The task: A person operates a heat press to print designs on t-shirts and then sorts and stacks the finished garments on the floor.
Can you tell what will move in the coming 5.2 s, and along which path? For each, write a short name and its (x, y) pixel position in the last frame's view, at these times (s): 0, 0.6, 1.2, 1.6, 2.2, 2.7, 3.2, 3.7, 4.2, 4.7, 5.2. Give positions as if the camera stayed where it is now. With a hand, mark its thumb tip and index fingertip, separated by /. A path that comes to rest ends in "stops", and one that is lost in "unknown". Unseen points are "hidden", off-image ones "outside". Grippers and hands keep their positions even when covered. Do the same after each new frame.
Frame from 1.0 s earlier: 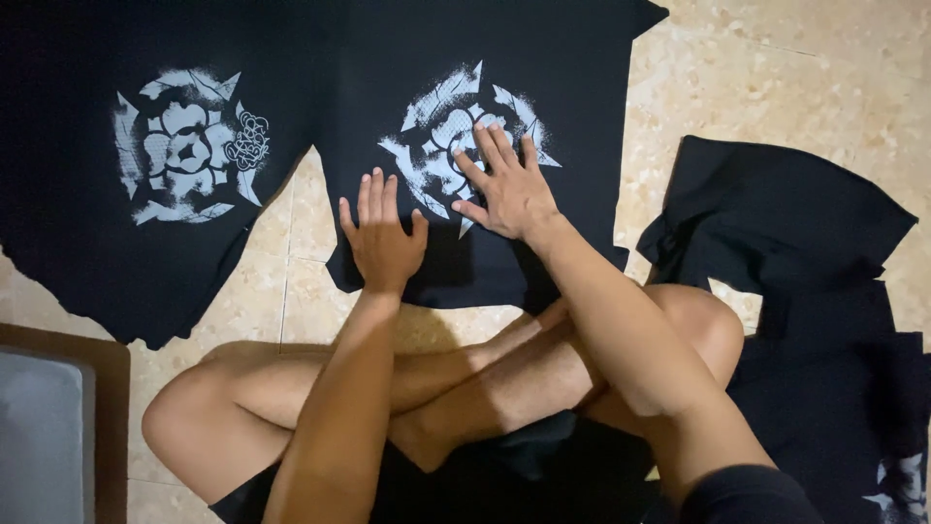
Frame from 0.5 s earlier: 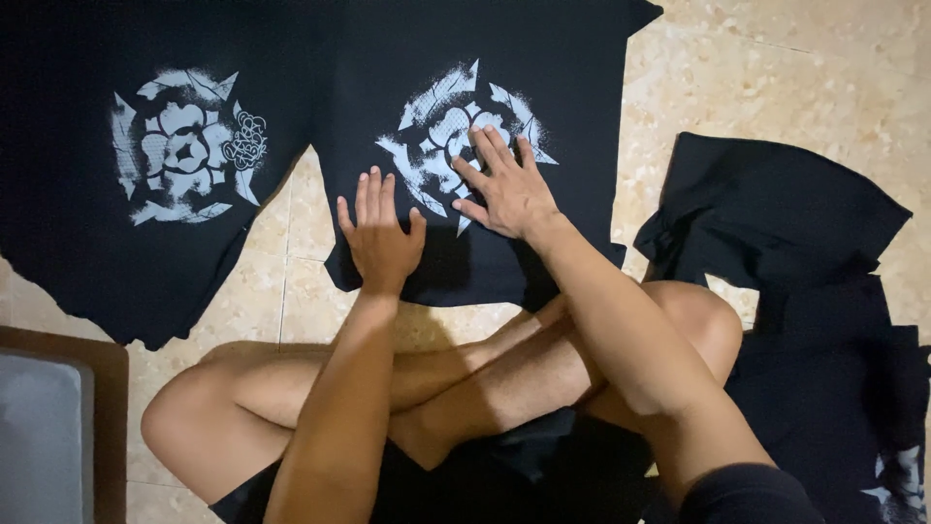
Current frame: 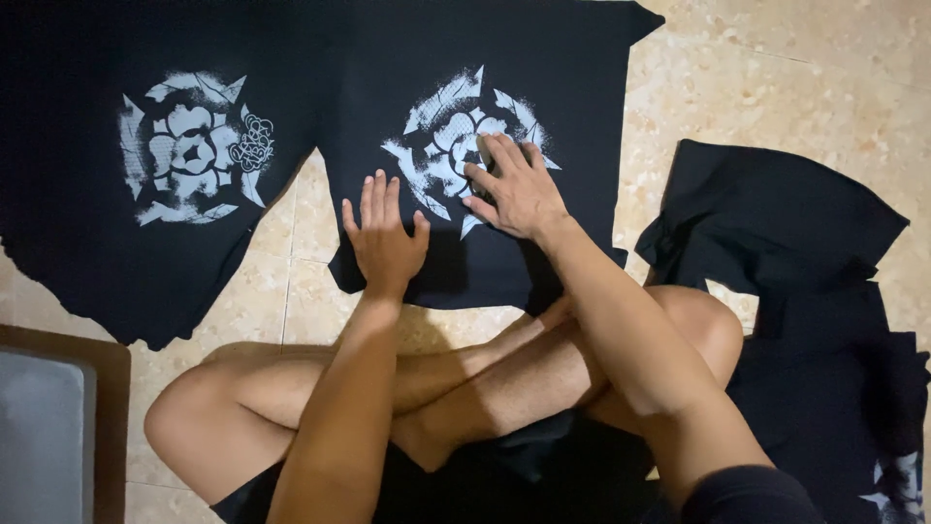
left hand: (417, 215)/(395, 180) (416, 214)/(395, 179) (468, 225)/(457, 180) (479, 232)/(467, 186) (443, 186)/(414, 138) (433, 187)/(409, 141) (429, 186)/(401, 138) (422, 180)/(393, 138) (420, 182)/(396, 141) (422, 182)/(397, 142) (414, 213)/(383, 174)
right hand: (461, 201)/(464, 166) (568, 110)/(571, 110) (466, 189)/(469, 142) (474, 193)/(482, 143) (553, 136)/(582, 103) (550, 136)/(580, 103) (548, 133)/(581, 100) (554, 125)/(594, 94) (553, 128)/(591, 97) (553, 128)/(591, 95) (541, 141)/(571, 107)

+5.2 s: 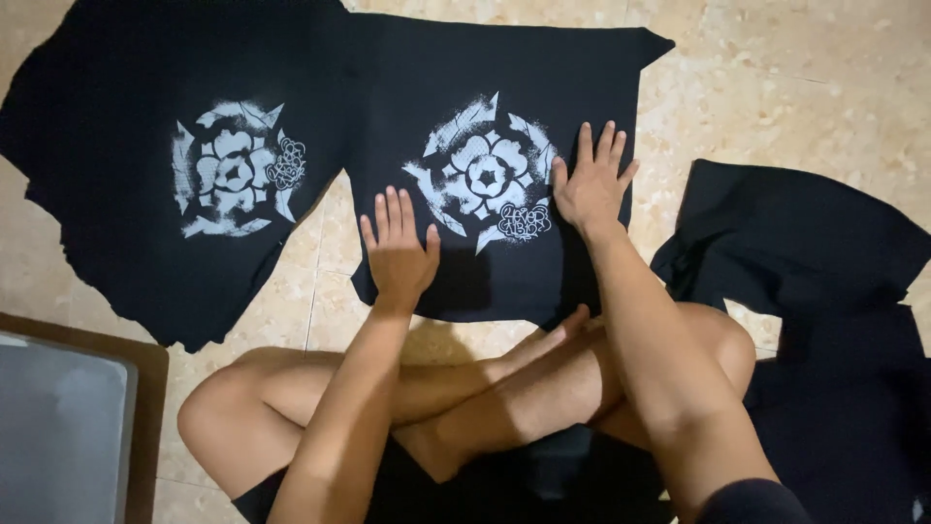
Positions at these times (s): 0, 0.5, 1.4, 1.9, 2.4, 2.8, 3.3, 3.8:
plain black fabric scrap: (793, 236) (793, 236) (793, 236) (814, 243) (732, 221) (471, 210) (280, 309) (292, 302)
left hand: (432, 226)/(404, 190) (422, 239)/(400, 206) (428, 246)/(403, 204) (432, 245)/(404, 208) (463, 235)/(444, 205) (468, 227)/(430, 184) (344, 269)/(301, 244) (443, 222)/(423, 189)
right hand: (555, 160)/(584, 128) (439, 264)/(428, 226) (543, 163)/(570, 130) (784, 177)/(830, 155) (783, 200)/(788, 189) (490, 145)/(475, 179) (433, 219)/(447, 204) (596, 164)/(626, 140)

